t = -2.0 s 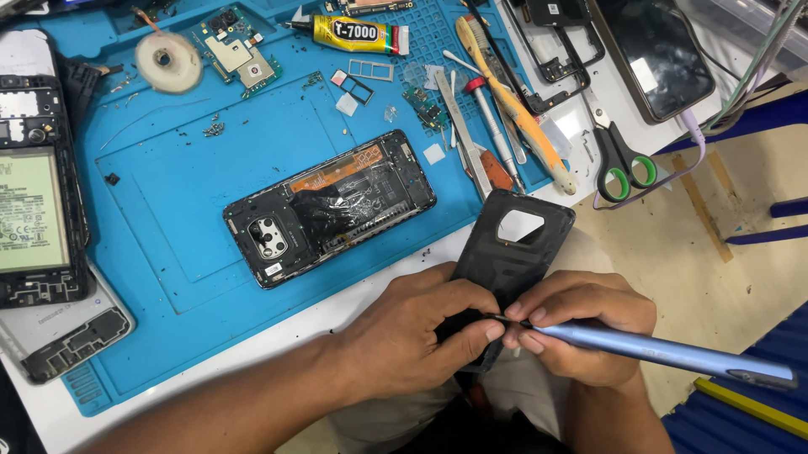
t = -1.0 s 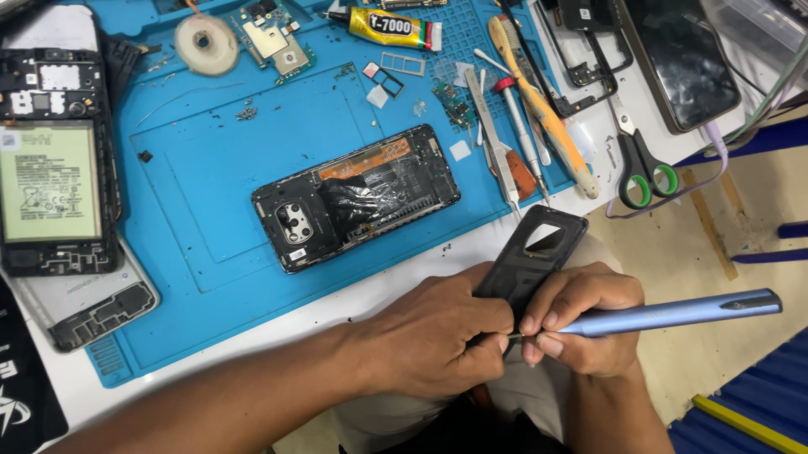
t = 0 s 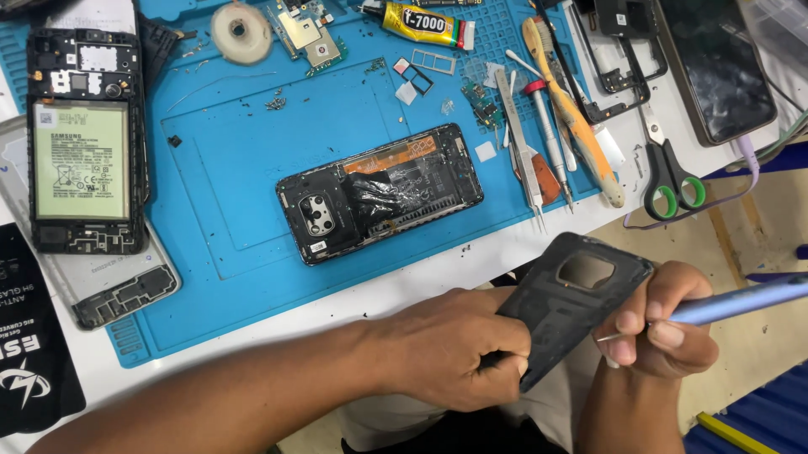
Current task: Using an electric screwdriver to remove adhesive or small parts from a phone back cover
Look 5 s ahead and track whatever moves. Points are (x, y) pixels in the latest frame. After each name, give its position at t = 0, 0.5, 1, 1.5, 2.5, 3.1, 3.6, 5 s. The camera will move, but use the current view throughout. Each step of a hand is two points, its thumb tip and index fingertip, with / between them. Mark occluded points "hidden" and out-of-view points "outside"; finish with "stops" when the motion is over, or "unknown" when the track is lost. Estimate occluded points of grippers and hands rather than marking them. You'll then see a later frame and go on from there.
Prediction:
black phone back cover: (561, 305) (554, 305) (655, 248) (656, 236) (573, 256) (435, 272) (446, 259) (486, 227)
blue electric screwdriver: (732, 303) (726, 268) (788, 268) (784, 268) (774, 256) (618, 266) (679, 262) (678, 294)
left hand: (515, 363)/(492, 370) (514, 368)/(523, 370) (531, 372)/(519, 368) (524, 343)/(562, 322) (490, 278)/(478, 253) (545, 274)/(544, 340) (507, 288)/(530, 286) (514, 287)/(512, 288)
right hand: (661, 327)/(651, 318) (605, 309)/(605, 291) (725, 247)/(721, 277) (723, 246)/(717, 264) (690, 263)/(678, 261) (523, 302)/(517, 277) (674, 274)/(620, 273) (748, 249)/(703, 254)

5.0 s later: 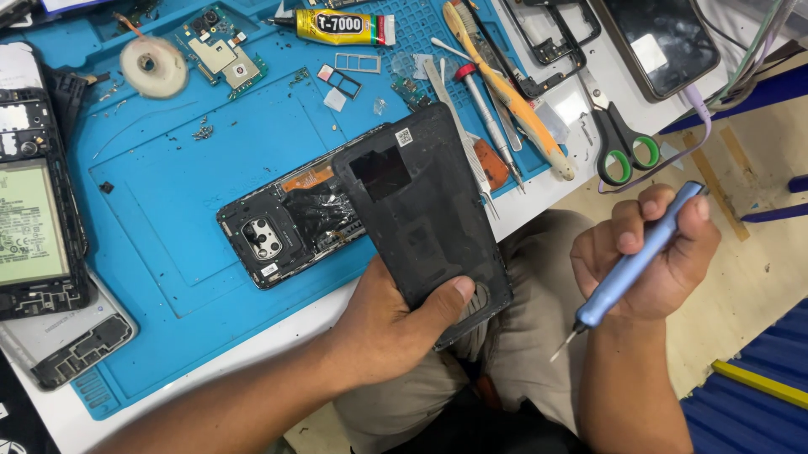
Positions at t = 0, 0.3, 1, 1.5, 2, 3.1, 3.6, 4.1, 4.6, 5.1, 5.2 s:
black phone back cover: (429, 224) (443, 231) (446, 231) (455, 231) (463, 239) (470, 247) stops
blue electric screwdriver: (636, 260) (663, 246) (639, 224) (632, 223) (677, 251) (674, 240) stops
left hand: (463, 281)/(466, 281) (464, 289)/(455, 300) (463, 289)/(501, 257) (466, 291)/(504, 273) (463, 294)/(504, 280) (466, 304)/(505, 293) stops
right hand: (698, 204)/(653, 216) (694, 239)/(665, 224) (647, 231)/(636, 193) (616, 239)/(620, 200) (625, 258)/(683, 240) (613, 248)/(667, 231) stops

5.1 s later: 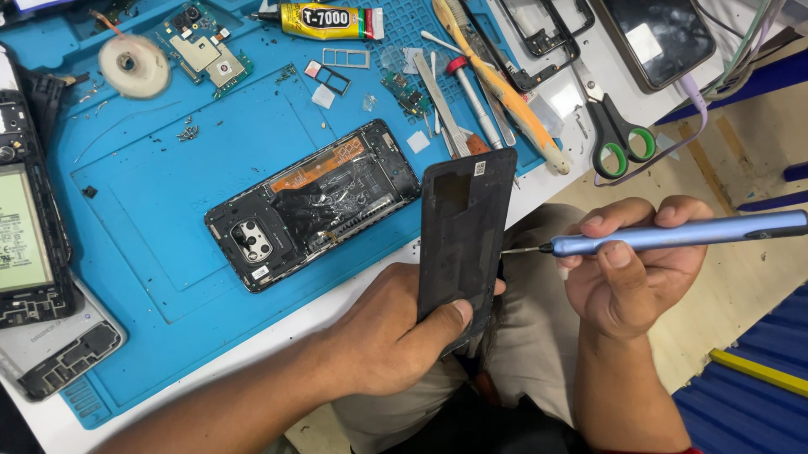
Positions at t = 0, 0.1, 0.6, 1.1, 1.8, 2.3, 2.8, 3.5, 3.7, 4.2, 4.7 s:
black phone back cover: (461, 245) (463, 245) (437, 231) (438, 232) (435, 232) stops
blue electric screwdriver: (669, 236) (668, 236) (664, 238) (663, 239) (660, 239) (663, 242) (656, 242) stops
left hand: (461, 304)/(500, 291) (460, 305)/(502, 292) (456, 287)/(461, 309) (457, 287)/(459, 311) (455, 286)/(461, 308) (452, 282)/(462, 303) (454, 287)/(462, 307) (450, 282)/(462, 298) (452, 282)/(462, 300) stops
right hand: (609, 246)/(660, 227) (611, 244)/(661, 226) (605, 249)/(655, 230) (601, 251)/(652, 232) (596, 250)/(647, 231) (603, 252)/(652, 231) (595, 253)/(644, 233) stops

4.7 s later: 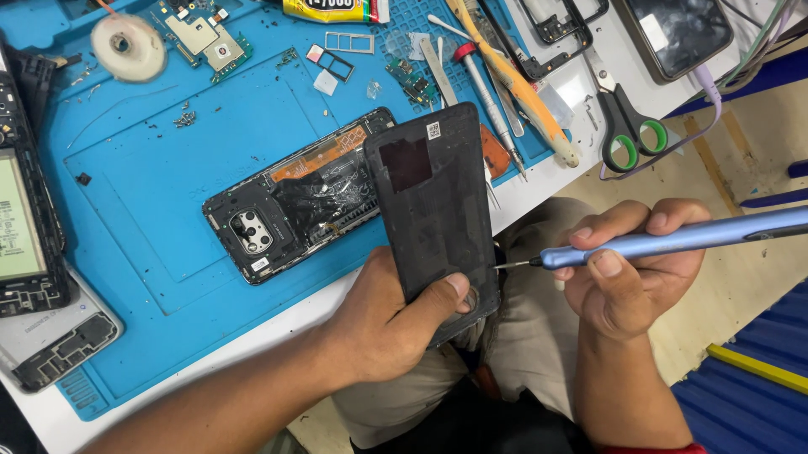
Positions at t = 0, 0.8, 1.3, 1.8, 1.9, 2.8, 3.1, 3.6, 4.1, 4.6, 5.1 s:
black phone back cover: (436, 221) (435, 221) (427, 217) (418, 214) (418, 213) (417, 212) (415, 212) (412, 212) stops
blue electric screwdriver: (667, 241) (665, 243) (665, 242) (662, 241) (662, 242) (666, 239) (665, 237) (649, 235) (624, 226) stops
left hand: (456, 281)/(466, 302) (457, 279)/(466, 303) (455, 273)/(466, 288) (453, 269)/(466, 279) (451, 267)/(465, 277) (452, 267)/(465, 277) (453, 267)/(467, 268) (451, 269)/(468, 272) (451, 268)/(474, 270) (452, 269)/(475, 277) (451, 267)/(477, 264)
right hand: (604, 249)/(655, 232) (605, 249)/(657, 235) (603, 257)/(652, 236) (603, 256)/(652, 235) (599, 258)/(651, 236) (609, 247)/(654, 227) (604, 248)/(651, 229) (605, 250)/(639, 224) (603, 243)/(621, 211) stops

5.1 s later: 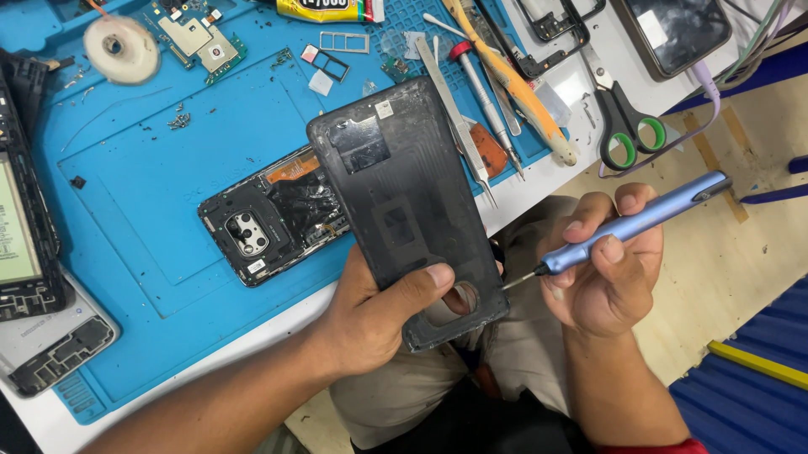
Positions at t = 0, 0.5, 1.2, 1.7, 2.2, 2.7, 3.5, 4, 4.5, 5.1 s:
black phone back cover: (407, 211) (405, 208) (407, 208) (407, 207) (404, 204) (404, 205) (402, 203) (397, 200) (381, 194) (370, 190)
blue electric screwdriver: (627, 227) (665, 259) (662, 256) (658, 260) (660, 259) (660, 260) (659, 257) (656, 253) (659, 257) (658, 279)
left hand: (450, 266)/(476, 263) (447, 263)/(466, 269) (448, 263)/(463, 265) (447, 261)/(462, 269) (444, 259)/(462, 265) (445, 258)/(461, 269) (444, 257)/(462, 264) (440, 252)/(458, 259) (431, 241)/(453, 238) (422, 234)/(447, 233)
right hand: (601, 245)/(623, 214) (617, 265)/(672, 247) (607, 261)/(664, 246) (596, 267)/(658, 249) (600, 267)/(660, 250) (600, 269)/(661, 252) (600, 262)/(657, 246) (596, 262)/(652, 243) (600, 265)/(655, 246) (595, 274)/(647, 264)

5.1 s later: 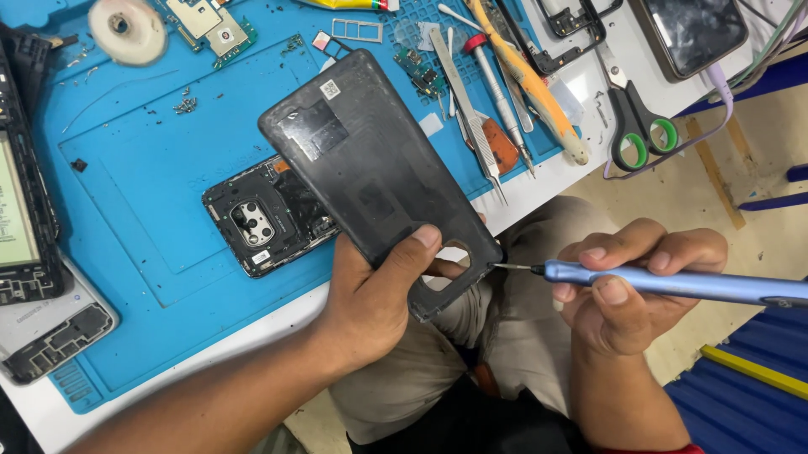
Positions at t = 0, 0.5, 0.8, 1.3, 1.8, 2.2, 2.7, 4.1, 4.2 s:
black phone back cover: (379, 184) (377, 184) (379, 184) (379, 185) (386, 188) (368, 171) (389, 189) (383, 183) (382, 184)
blue electric screwdriver: (669, 284) (664, 286) (660, 295) (660, 297) (645, 269) (627, 255) (641, 314) (607, 356) (605, 353)
left hand: (432, 231)/(456, 231) (426, 228)/(439, 215) (430, 229)/(448, 226) (430, 229)/(451, 230) (438, 235)/(472, 227) (426, 222)/(443, 222) (445, 246)/(476, 226) stops
right hand: (605, 277)/(659, 268) (603, 282)/(649, 273) (595, 289)/(641, 278) (598, 291)/(638, 279) (603, 271)/(624, 260) (586, 266)/(605, 255) (590, 317)/(616, 297) (553, 340)/(574, 328) (552, 339)/(572, 329)

